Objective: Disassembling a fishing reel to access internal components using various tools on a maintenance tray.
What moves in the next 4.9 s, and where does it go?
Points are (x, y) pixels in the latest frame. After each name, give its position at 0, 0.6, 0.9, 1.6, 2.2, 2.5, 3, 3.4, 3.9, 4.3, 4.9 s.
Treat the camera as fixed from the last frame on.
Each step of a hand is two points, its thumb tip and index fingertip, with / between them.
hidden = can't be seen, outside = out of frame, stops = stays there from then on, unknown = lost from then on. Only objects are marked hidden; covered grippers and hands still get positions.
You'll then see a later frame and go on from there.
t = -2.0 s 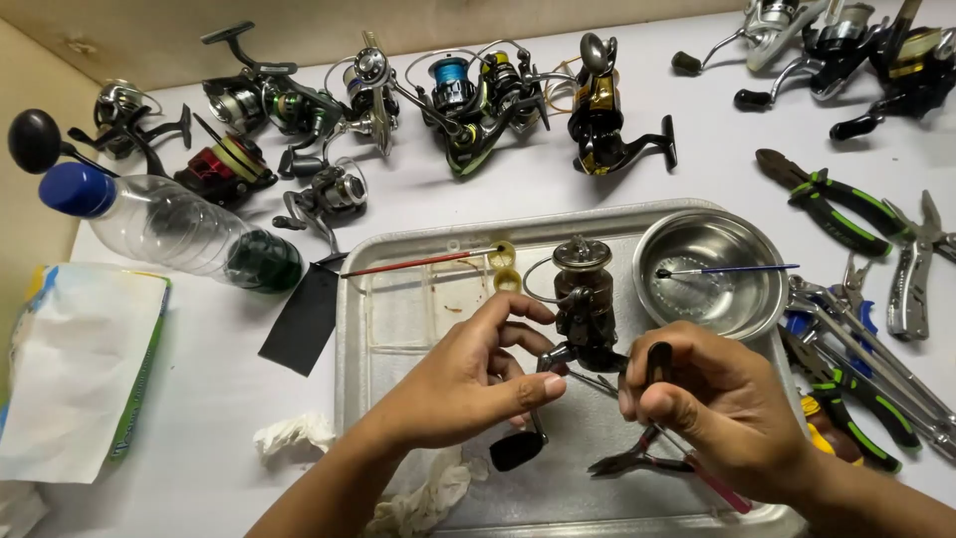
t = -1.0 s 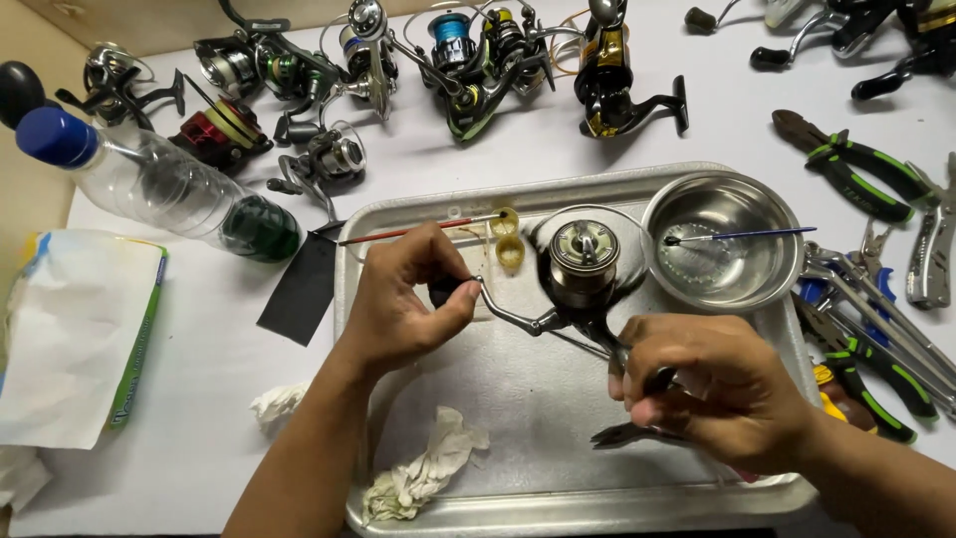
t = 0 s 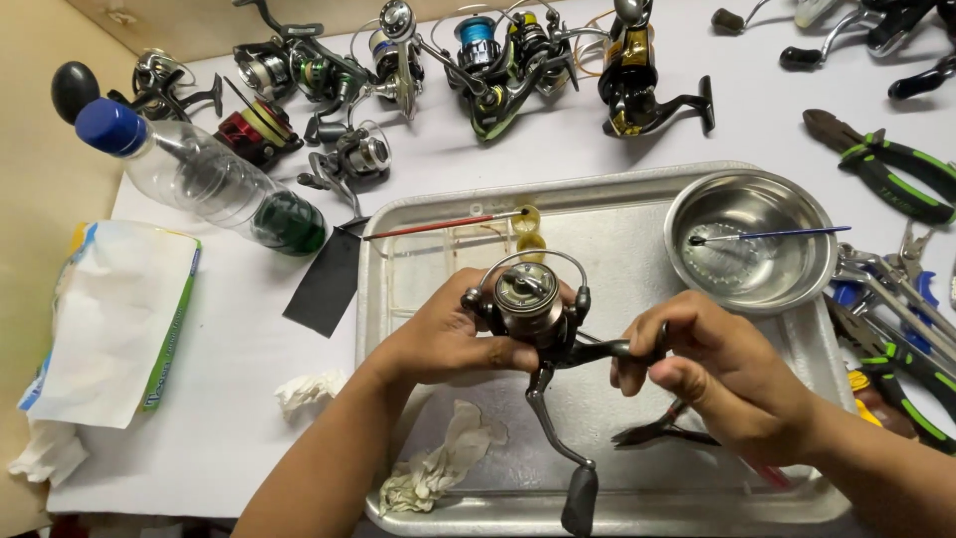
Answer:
black spinning fishing reel: (550, 341) (566, 341) (568, 346) (566, 346) (551, 320) (545, 320) (537, 333) (541, 331) (544, 338) (537, 340) (544, 330)
round drag knob with orange underside: (526, 284) (551, 250) (552, 257) (551, 258) (550, 241) (554, 233) (549, 239) (571, 251) (628, 337) (622, 344) (622, 324)
bronze metal reel spool: (530, 308) (556, 288) (557, 295) (556, 295) (546, 272) (545, 267) (543, 273) (560, 279) (595, 338) (589, 344) (591, 325)
left hand: (538, 363)/(567, 304) (540, 323)/(581, 293) (540, 328)/(582, 304) (541, 324)/(589, 296) (545, 308)/(568, 281) (541, 298)/(560, 257) (560, 307)/(552, 260) (566, 316)/(569, 267) (581, 359)/(566, 345) (573, 348)/(567, 353) (576, 340)/(563, 338)
right hand: (662, 368)/(641, 353) (694, 309)/(667, 316) (700, 330)/(671, 332) (695, 338)/(669, 334) (652, 348)/(640, 332) (645, 350)/(651, 316) (587, 479)/(593, 424) (601, 531)/(582, 457) (637, 333)/(644, 343) (635, 349)/(623, 332) (630, 328)/(621, 310)

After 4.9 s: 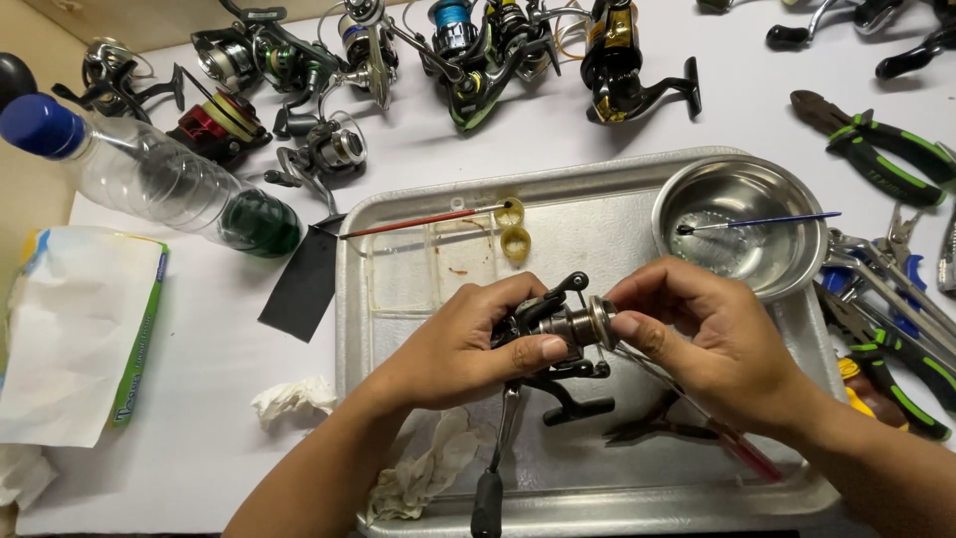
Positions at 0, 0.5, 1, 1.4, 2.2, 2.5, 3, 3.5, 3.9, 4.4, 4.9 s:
left hand: (561, 345)/(548, 340) (560, 344)/(557, 341) (557, 342)/(548, 325) (561, 361)/(538, 318) (563, 370)/(544, 324) (564, 368)/(542, 322) (564, 369)/(542, 321) (567, 366)/(541, 327) (562, 368)/(547, 319) stops
right hand: (617, 326)/(608, 308) (628, 316)/(622, 301) (614, 333)/(610, 322) (618, 308)/(615, 322) (624, 325)/(614, 319) (613, 322)/(617, 335) (610, 322)/(609, 329) (630, 322)/(622, 337) (606, 335)/(601, 305) (617, 309)/(612, 325) (614, 335)/(618, 334)

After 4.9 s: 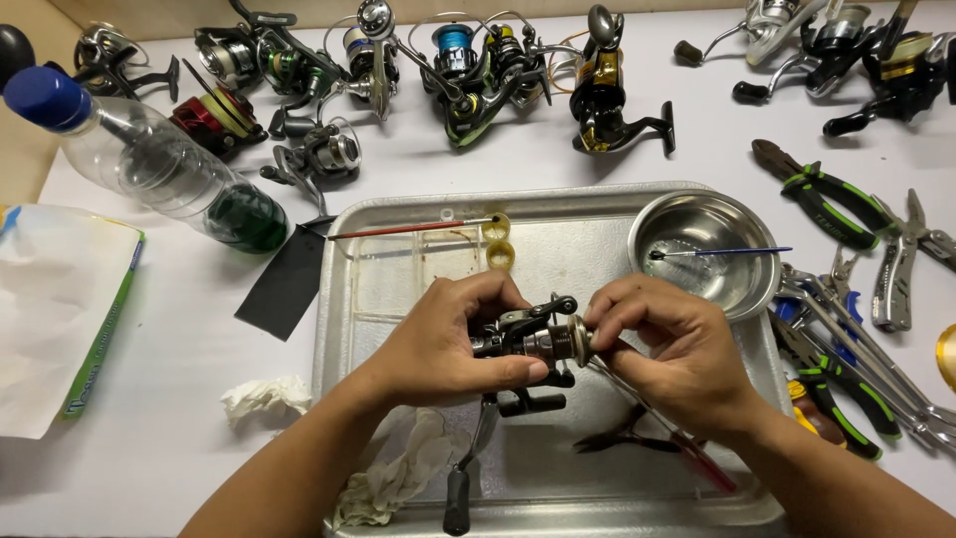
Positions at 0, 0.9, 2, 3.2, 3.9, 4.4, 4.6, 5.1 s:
right hand: (589, 345)/(594, 343) (596, 323)/(587, 312) (597, 324)/(589, 316) (592, 331)/(588, 308) (605, 316)/(621, 328) (589, 349)/(586, 328) (592, 330)/(599, 345) (589, 334)/(586, 329)

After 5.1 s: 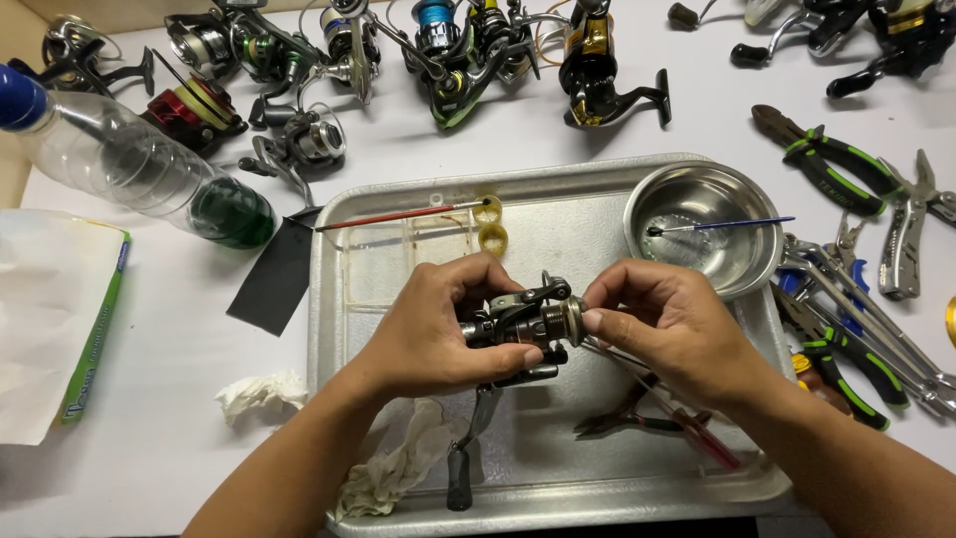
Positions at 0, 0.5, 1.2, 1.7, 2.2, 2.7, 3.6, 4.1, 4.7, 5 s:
black spinning fishing reel: (508, 324) (503, 325) (501, 317) (490, 322) (488, 321) (485, 322) (485, 357) (502, 385) (509, 353) (510, 351)
round drag knob with orange underside: (583, 320) (588, 320) (632, 294) (622, 312) (619, 318) (621, 311) (546, 211) stops
bronze metal reel spool: (551, 323) (548, 326) (548, 313) (542, 324) (539, 323) (538, 322) (514, 351) (520, 380) (551, 353) (558, 351)
left hand: (537, 356)/(524, 302) (526, 354)/(518, 303) (515, 340)/(508, 304) (506, 355)/(502, 308) (501, 353)/(493, 306) (500, 352)/(496, 305) (489, 413)/(526, 324) (511, 427)/(535, 343) (524, 412)/(515, 330) (526, 411)/(509, 332)
right hand: (586, 317)/(582, 311) (597, 323)/(597, 312) (657, 294)/(638, 252) (649, 317)/(632, 282) (643, 327)/(637, 298) (646, 320)/(645, 296) (559, 218)/(561, 212) (567, 235)/(565, 218) (552, 417)/(558, 321) (567, 390)/(567, 325)

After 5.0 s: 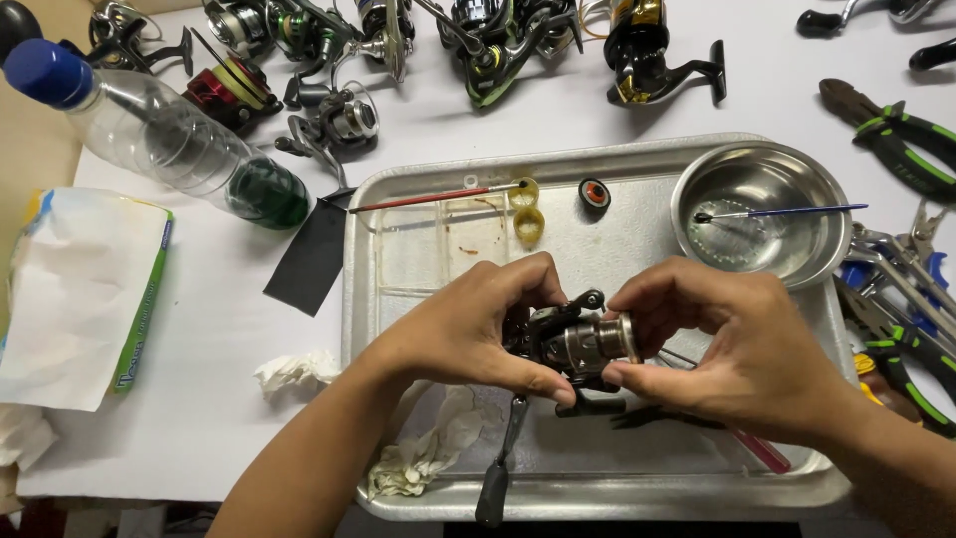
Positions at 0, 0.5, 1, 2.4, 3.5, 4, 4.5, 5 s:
black spinning fishing reel: (550, 341) (542, 348) (548, 373) (552, 399) (545, 399) (543, 388) (546, 362) (542, 341)
bronze metal reel spool: (600, 342) (690, 280) (714, 287) (653, 352) (619, 208) (620, 223) (610, 192) (616, 180)
left hand: (566, 403)/(549, 321) (554, 397)/(537, 314) (538, 428)/(533, 336) (539, 445)/(546, 362) (531, 450)/(539, 361) (535, 446)/(533, 348) (553, 423)/(534, 334) (563, 394)/(544, 318)
right hand: (609, 383)/(611, 316) (703, 314)/(701, 249) (682, 337)/(688, 252) (623, 388)/(637, 331) (644, 251)/(635, 189) (639, 257)/(644, 196) (619, 222)/(642, 160) (658, 246)/(652, 212)

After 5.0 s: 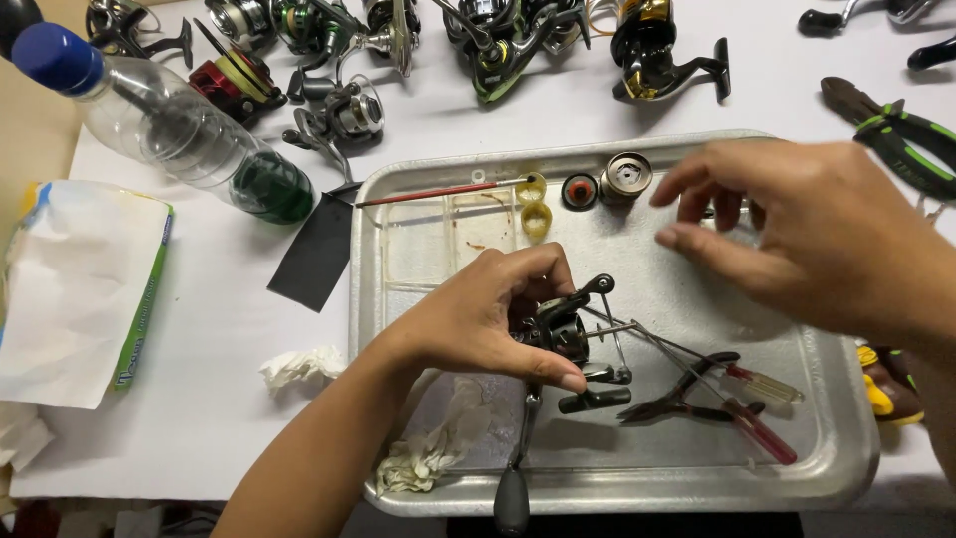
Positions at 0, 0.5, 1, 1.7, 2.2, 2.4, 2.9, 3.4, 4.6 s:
black spinning fishing reel: (557, 335) (571, 309) (576, 314) (576, 347) (575, 345) (578, 337) (566, 319) (569, 339) (563, 276)
left hand: (580, 387)/(558, 312) (559, 353)/(576, 285) (564, 350)/(589, 276) (564, 369)/(591, 316) (566, 370)/(588, 318) (564, 369)/(588, 306) (568, 360)/(599, 293) (566, 378)/(619, 316) (572, 320)/(591, 236)
right hand: (671, 240)/(664, 207) (656, 354)/(604, 294) (634, 374)/(633, 351) (631, 445)/(609, 412) (630, 447)/(609, 410) (643, 438)/(614, 402) (634, 315)/(614, 355) (646, 320)/(652, 376) (692, 339)/(645, 317)

